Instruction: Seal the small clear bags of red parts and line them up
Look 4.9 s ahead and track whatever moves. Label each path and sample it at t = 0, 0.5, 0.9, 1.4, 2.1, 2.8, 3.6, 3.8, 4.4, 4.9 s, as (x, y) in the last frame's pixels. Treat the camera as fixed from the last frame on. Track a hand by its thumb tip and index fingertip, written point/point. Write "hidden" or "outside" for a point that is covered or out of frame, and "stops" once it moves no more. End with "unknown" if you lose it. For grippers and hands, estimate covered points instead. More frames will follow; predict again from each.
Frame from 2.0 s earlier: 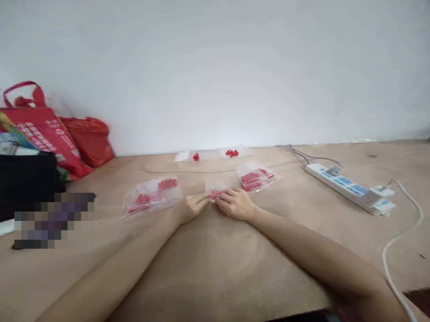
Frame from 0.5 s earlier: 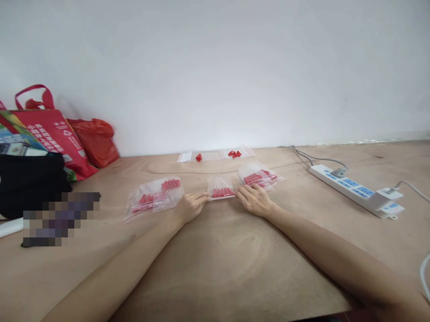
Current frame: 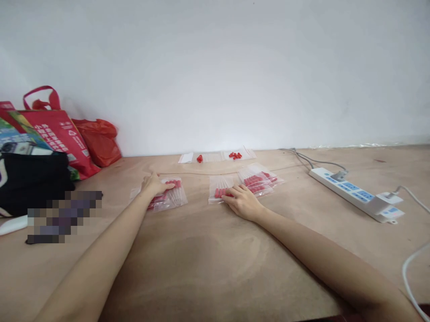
small clear bag of red parts: (173, 190) (183, 165) (211, 200) (214, 200) (219, 194) (220, 194) (220, 192) (218, 194) (207, 185) (201, 183)
left hand: (176, 183)/(160, 177) (188, 170)/(182, 165) (213, 204)/(213, 208) (203, 208)/(209, 210) (217, 203)/(221, 201) (220, 205)/(221, 205) (204, 200)/(204, 202) (205, 189)/(205, 186) (206, 188)/(201, 183) (158, 196)/(154, 191)
right hand: (227, 201)/(224, 200) (231, 197)/(228, 192) (230, 202)/(228, 201) (234, 206)/(230, 208) (231, 202)/(231, 205) (226, 203)/(225, 205) (236, 198)/(231, 200) (239, 195)/(232, 198) (232, 197)/(227, 196) (222, 213)/(217, 195)

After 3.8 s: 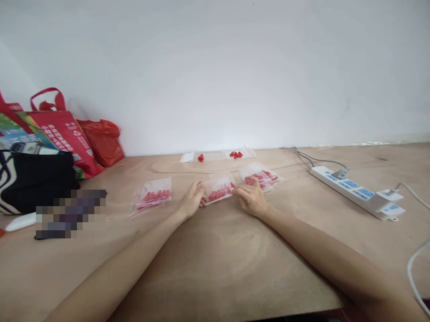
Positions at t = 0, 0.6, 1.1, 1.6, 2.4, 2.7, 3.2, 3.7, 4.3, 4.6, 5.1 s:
small clear bag of red parts: (218, 190) (208, 182) (200, 180) stops
small clear bag of red parts: (157, 191) (157, 191) (158, 190) (155, 192) (223, 185) (222, 185) (222, 185) (223, 184) (224, 186) (225, 186) (226, 177)
left hand: (206, 187)/(206, 184) (207, 186)/(202, 181) (159, 194)/(156, 189) (153, 198)/(153, 192) (225, 195)/(222, 185) (209, 197)/(213, 192) (212, 196)/(215, 195) (214, 197)/(217, 197) (207, 196)/(214, 197) (210, 196)/(214, 197) (202, 191)/(201, 187)
right hand: (239, 192)/(233, 196) (232, 194)/(228, 193) (223, 210)/(217, 193) (214, 200)/(211, 188) (235, 192)/(231, 193) (235, 193)/(231, 193) (233, 193)/(230, 193) (220, 196)/(221, 197) (238, 191)/(236, 193) (241, 190)/(243, 195) (235, 189)/(234, 184)

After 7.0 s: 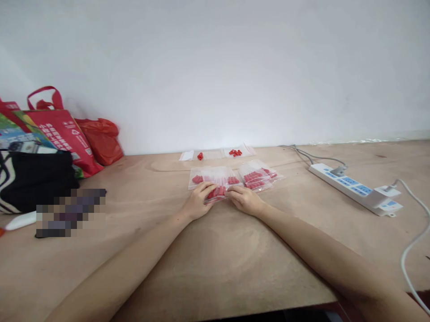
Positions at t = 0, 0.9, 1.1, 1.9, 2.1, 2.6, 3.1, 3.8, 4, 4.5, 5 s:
small clear bag of red parts: (216, 190) (209, 202) (208, 201) (205, 202) (205, 202) (207, 201) (207, 199) (203, 196) stops
left hand: (216, 200)/(219, 187) (210, 224)/(217, 202) (209, 226)/(217, 205) (209, 217)/(212, 206) (208, 220)/(212, 205) (206, 207)/(208, 211) (208, 219)/(207, 210) (190, 210)/(198, 207) (190, 206)/(196, 204) (190, 204)/(192, 203) (193, 206)/(197, 204)
right hand: (230, 196)/(224, 197) (225, 207)/(219, 207) (228, 205)/(214, 199) (220, 205)/(221, 208) (218, 207)/(222, 209) (217, 209)/(218, 207) (223, 208)/(216, 198) (215, 204)/(213, 207) (217, 200)/(216, 203) (218, 201)/(218, 203) (199, 203)/(200, 206)

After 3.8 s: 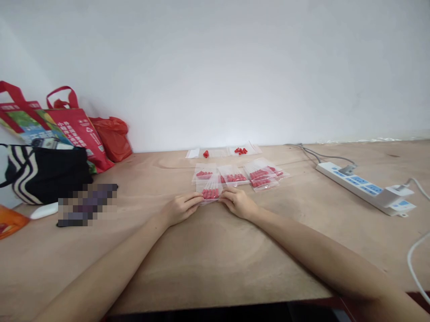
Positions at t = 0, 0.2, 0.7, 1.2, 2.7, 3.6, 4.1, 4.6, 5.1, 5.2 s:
small clear bag of red parts: (210, 191) (210, 189) (209, 189) (208, 188) (211, 173) stops
small clear bag of red parts: (259, 172) (259, 172) (259, 172) (259, 172) (260, 172) (265, 169) (239, 185) (231, 194) (229, 200) (227, 193)
left hand: (198, 204)/(205, 202) (197, 201)/(203, 199) (198, 199)/(199, 198) (200, 201)/(204, 199) (200, 178)/(201, 176) (228, 185)/(234, 180) (224, 195)/(225, 179) (219, 205)/(228, 203) (227, 210)/(227, 211) (225, 208)/(224, 210)
right hand: (221, 199)/(219, 202) (223, 195)/(223, 199) (225, 197)/(224, 199) (206, 198)/(207, 201) (268, 172)/(278, 172) (277, 162)/(279, 169) (252, 182)/(255, 188) (242, 211)/(242, 194) (246, 206)/(246, 209) (245, 205)/(248, 209)

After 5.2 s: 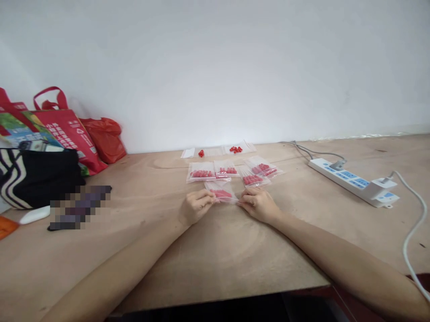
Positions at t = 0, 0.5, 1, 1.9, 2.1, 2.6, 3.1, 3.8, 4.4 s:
small clear bag of red parts: (221, 192) (217, 195) (217, 196) (217, 195) (216, 195) (215, 195) (214, 198) (173, 176) (177, 178)
left hand: (219, 207)/(218, 209) (211, 207)/(214, 205) (212, 206)/(216, 206) (222, 206)/(221, 205) (217, 205)/(219, 204) (202, 203)/(201, 206) (205, 190)/(202, 188) (170, 176)/(166, 166) (178, 182)/(178, 180)
right hand: (239, 203)/(242, 207) (235, 202)/(236, 206) (233, 202)/(233, 207) (227, 203)/(228, 206) (231, 202)/(230, 206) (235, 202)/(231, 204) (234, 201)/(232, 206) (264, 173)/(264, 173) (260, 176)/(268, 184)

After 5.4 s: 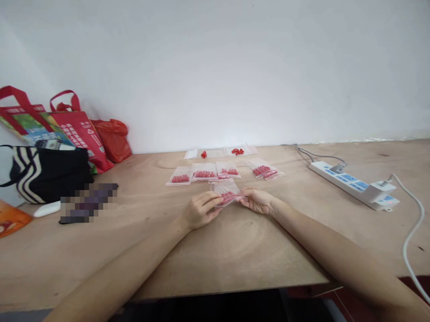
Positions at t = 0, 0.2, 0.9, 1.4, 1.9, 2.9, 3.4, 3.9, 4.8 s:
small clear bag of red parts: (226, 192) (225, 192) (222, 191) (220, 191) (221, 191) (220, 190) (221, 191) (246, 175) (243, 170)
left hand: (221, 210)/(225, 203) (215, 202)/(221, 201) (214, 202)/(217, 202) (211, 201)/(214, 201) (216, 202)/(220, 199) (211, 200)/(215, 199) (212, 201)/(208, 202) (211, 199)/(213, 196) (211, 200)/(213, 202)

